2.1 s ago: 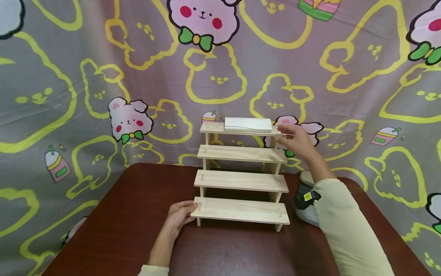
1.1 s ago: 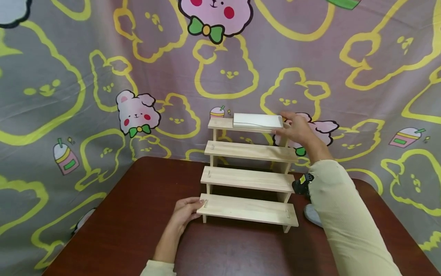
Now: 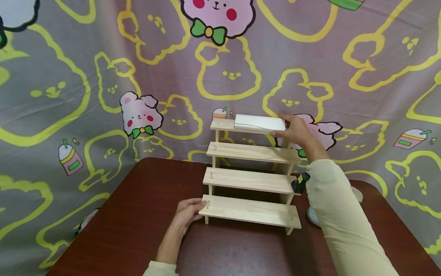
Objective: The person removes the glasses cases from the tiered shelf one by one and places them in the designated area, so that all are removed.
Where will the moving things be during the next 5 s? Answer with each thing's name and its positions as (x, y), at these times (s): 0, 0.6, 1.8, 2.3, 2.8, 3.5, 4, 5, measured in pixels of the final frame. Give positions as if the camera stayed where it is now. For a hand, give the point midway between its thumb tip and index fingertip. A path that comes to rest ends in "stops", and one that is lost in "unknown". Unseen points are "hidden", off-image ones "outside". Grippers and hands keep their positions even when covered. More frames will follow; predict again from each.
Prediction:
white glasses case: (260, 123) (259, 123) (263, 120) (262, 119) (264, 120) (268, 119) (270, 119) (274, 122)
right hand: (275, 124) (275, 126) (280, 123) (280, 122) (282, 123) (286, 122) (288, 123) (291, 127)

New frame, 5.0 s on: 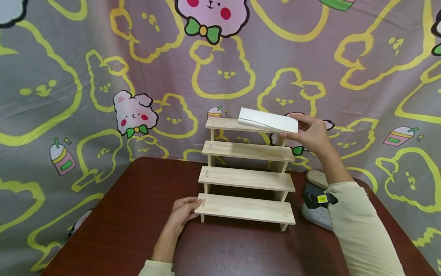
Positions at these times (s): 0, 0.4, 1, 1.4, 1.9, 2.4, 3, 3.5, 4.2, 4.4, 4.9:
white glasses case: (268, 121) (268, 122) (269, 126) (271, 129) (273, 132) (272, 135) (274, 139) (276, 142) (280, 146) (281, 148) (287, 154)
right hand: (285, 125) (286, 126) (288, 129) (288, 132) (290, 135) (291, 137) (294, 144) (296, 146) (301, 153) (302, 155) (307, 159)

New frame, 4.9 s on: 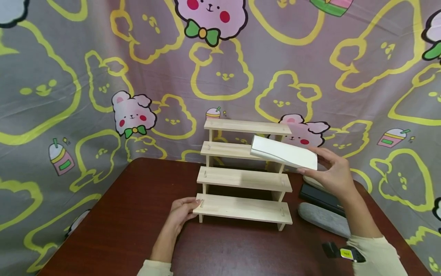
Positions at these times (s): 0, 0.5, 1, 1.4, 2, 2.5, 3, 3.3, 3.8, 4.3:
white glasses case: (284, 154) (292, 160) (303, 168) (307, 172) (322, 189) (335, 201) (343, 216) (340, 224) (331, 237) (328, 241)
right hand: (303, 160) (313, 167) (324, 176) (327, 182) (344, 197) (358, 210) (366, 224) (363, 234) (353, 244) (350, 250)

